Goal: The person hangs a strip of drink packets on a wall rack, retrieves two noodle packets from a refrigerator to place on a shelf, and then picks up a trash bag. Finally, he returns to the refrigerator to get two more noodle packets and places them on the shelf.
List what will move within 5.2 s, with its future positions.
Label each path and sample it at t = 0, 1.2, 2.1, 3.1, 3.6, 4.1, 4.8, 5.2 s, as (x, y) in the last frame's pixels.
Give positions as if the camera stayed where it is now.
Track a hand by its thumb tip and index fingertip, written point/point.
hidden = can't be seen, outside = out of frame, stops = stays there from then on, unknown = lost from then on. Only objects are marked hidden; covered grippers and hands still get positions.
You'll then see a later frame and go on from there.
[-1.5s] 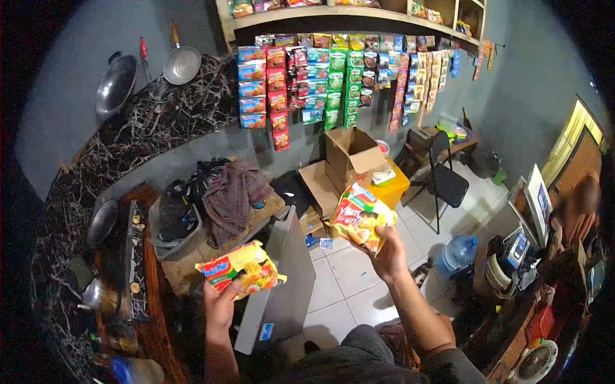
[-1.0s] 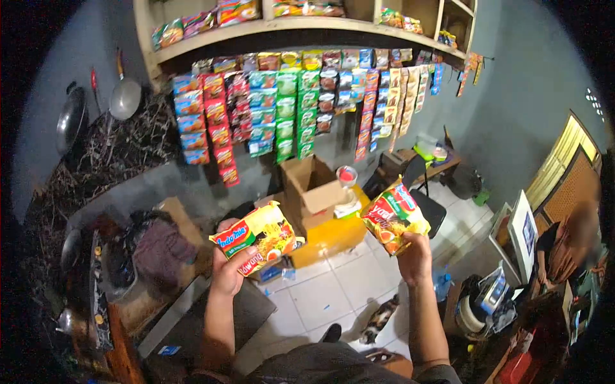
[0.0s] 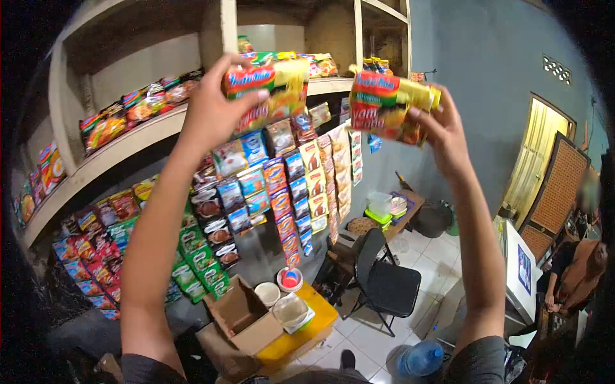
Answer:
yellow Indomie noodle packet: (267, 93) (337, 62) (334, 62) (337, 63) hidden hidden hidden hidden
yellow Indomie noodle packet: (392, 108) (324, 30) (301, 43) (311, 45) hidden hidden hidden hidden
left hand: (259, 94)/(248, 71) (323, 69)/(317, 61) (321, 70)/(316, 63) (325, 64)/(320, 56) (227, 286)/(219, 276) outside unknown
right hand: (413, 109)/(418, 87) (331, 24)/(328, 12) (311, 37)/(304, 29) (325, 29)/(321, 23) (260, 220)/(252, 211) outside unknown

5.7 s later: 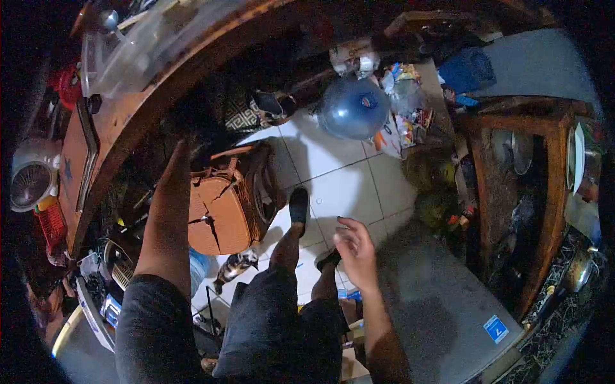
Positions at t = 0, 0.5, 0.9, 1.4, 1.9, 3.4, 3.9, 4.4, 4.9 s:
tied black plastic bag: (197, 120) (191, 139) (192, 154) (422, 316) outside outside outside (111, 368) (97, 376)
left hand: (194, 120)/(180, 119) (176, 150)/(165, 150) (165, 175)/(159, 167) (394, 353)/(396, 349) outside outside outside outside outside
right hand: (335, 236)/(342, 220) (343, 228)/(347, 213) (313, 225)/(317, 210) (440, 286)/(418, 271) outside/(476, 383) outside outside (108, 368)/(109, 365) (107, 376)/(108, 372)

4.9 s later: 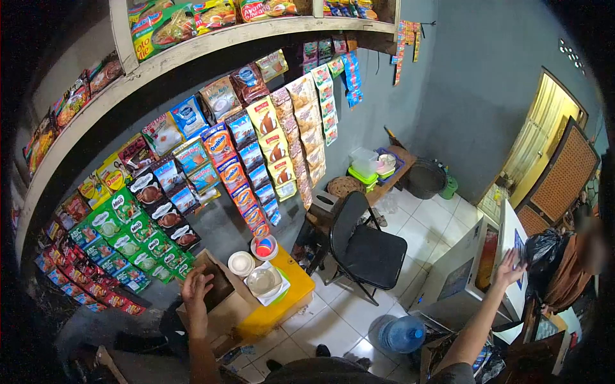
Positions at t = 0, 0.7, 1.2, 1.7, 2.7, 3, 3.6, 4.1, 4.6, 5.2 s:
left hand: (199, 275)/(200, 267) outside unknown
right hand: (526, 264)/(521, 255) outside unknown

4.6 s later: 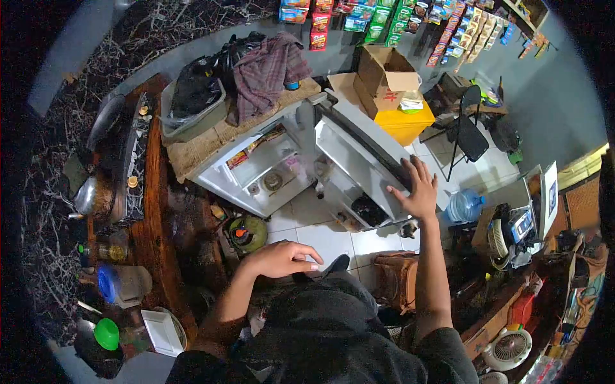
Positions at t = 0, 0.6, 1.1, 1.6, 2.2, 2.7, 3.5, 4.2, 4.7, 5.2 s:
grey refrigerator door: (370, 168) (370, 155) (380, 154) (380, 167) stops
white and yellow Sakura noodle packet: hidden hidden hidden (252, 140) (255, 147) (294, 180) (296, 188) (299, 185) (383, 142) (379, 150)
dark red Sakura noodle packet: (237, 159) (237, 159) (237, 159) (237, 159) (237, 159) (237, 159) (247, 163) (271, 198) (283, 206) (257, 184)
left hand: (315, 268)/(322, 262) (327, 223)/(328, 220) (290, 188)/(291, 192) (254, 155)/(246, 160) (251, 152)/(252, 152) (274, 169)/(279, 173) (250, 165)/(243, 158) (272, 200)/(272, 197) (282, 211)/(281, 197) (255, 192)/(243, 173)
right hand: (391, 187)/(408, 161) (411, 160)/(417, 136) (419, 153)/(424, 134) (313, 211)/(311, 204) (300, 202)/(299, 195) (302, 183)/(303, 182) (305, 187)/(307, 184) (311, 194)/(311, 185) (400, 155)/(399, 144) (398, 163)/(390, 151)

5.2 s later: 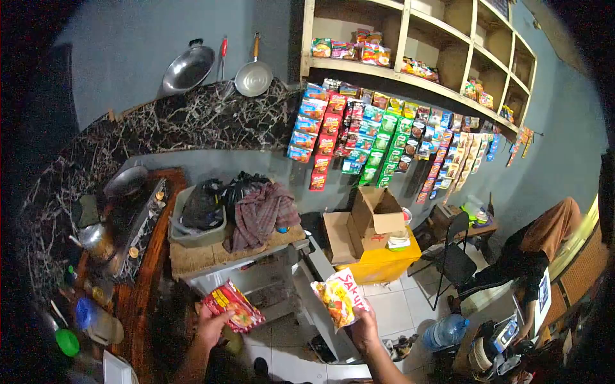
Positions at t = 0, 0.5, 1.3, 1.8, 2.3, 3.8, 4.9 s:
white and yellow Sakura noodle packet: (341, 298) (329, 296) (284, 290) (313, 285) (419, 275) (493, 237) (491, 192)
dark red Sakura noodle packet: (234, 307) (227, 299) (201, 278) (228, 260) (365, 246) (456, 204) (466, 164)
left hand: (231, 312)/(225, 294) (222, 304)/(217, 285) (198, 281)/(197, 266) (233, 273)/(236, 252) (350, 260)/(346, 241) (444, 207)/(441, 202) (456, 169)/(452, 161)
right hand: (355, 309)/(351, 298) (348, 306)/(337, 292) (300, 298)/(294, 287) (328, 292)/(323, 283) (435, 279)/(425, 274) (503, 239)/(497, 239) (501, 191)/(498, 192)

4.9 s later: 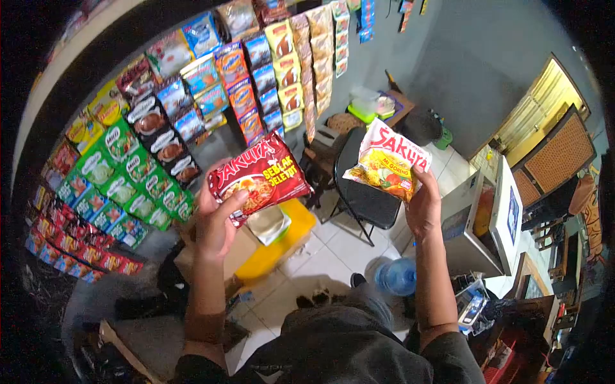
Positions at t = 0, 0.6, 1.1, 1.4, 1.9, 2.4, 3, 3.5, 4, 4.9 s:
white and yellow Sakura noodle packet: (388, 161) (424, 7) outside outside outside outside outside hidden hidden outside
dark red Sakura noodle packet: (258, 178) outside outside outside outside hidden hidden hidden hidden hidden
left hand: (244, 191)/(229, 160) outside outside outside outside outside outside (289, 109)/(284, 94) (296, 360)/(295, 354) (284, 111)/(290, 109)
right hand: (420, 166)/(409, 153) (444, 12)/(438, 6) outside outside outside outside outside outside (310, 167)/(298, 169) outside

